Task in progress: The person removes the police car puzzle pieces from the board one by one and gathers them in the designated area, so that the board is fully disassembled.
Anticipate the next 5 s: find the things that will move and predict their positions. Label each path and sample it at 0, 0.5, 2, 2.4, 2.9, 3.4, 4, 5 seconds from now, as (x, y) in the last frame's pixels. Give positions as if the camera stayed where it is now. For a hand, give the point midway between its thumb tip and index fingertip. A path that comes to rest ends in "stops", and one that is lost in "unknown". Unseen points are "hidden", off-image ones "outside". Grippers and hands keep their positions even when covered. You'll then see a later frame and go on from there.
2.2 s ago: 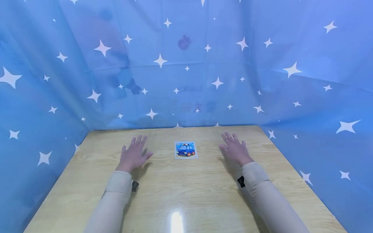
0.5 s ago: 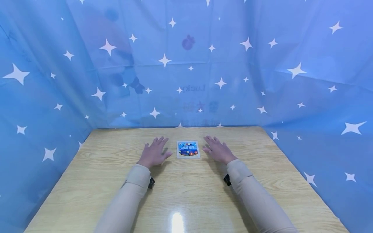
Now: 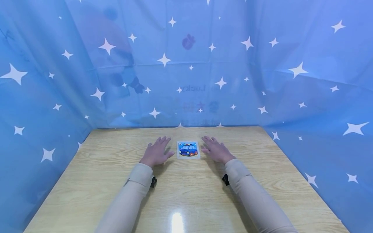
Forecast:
left hand: (176, 145) (179, 146) (185, 149) stops

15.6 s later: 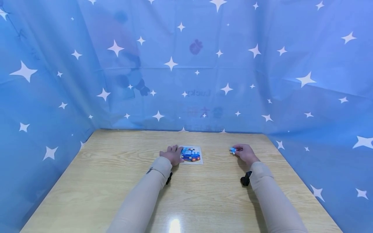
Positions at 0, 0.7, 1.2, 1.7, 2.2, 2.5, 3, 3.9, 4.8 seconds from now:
right hand: (239, 150) (244, 151) (240, 146) (228, 142) (218, 141) (214, 141) (209, 142) (200, 146) (198, 147)

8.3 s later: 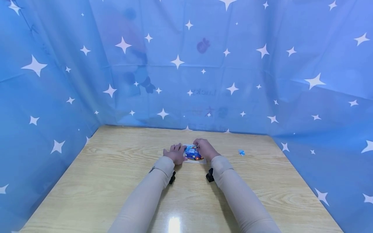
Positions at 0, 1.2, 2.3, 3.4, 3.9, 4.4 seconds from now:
blue puzzle piece with police car roof: (195, 148) (195, 147) (195, 147) (204, 147) (210, 146) (216, 148)
right hand: (199, 147) (199, 147) (199, 147) (210, 146) (217, 146) (224, 148)

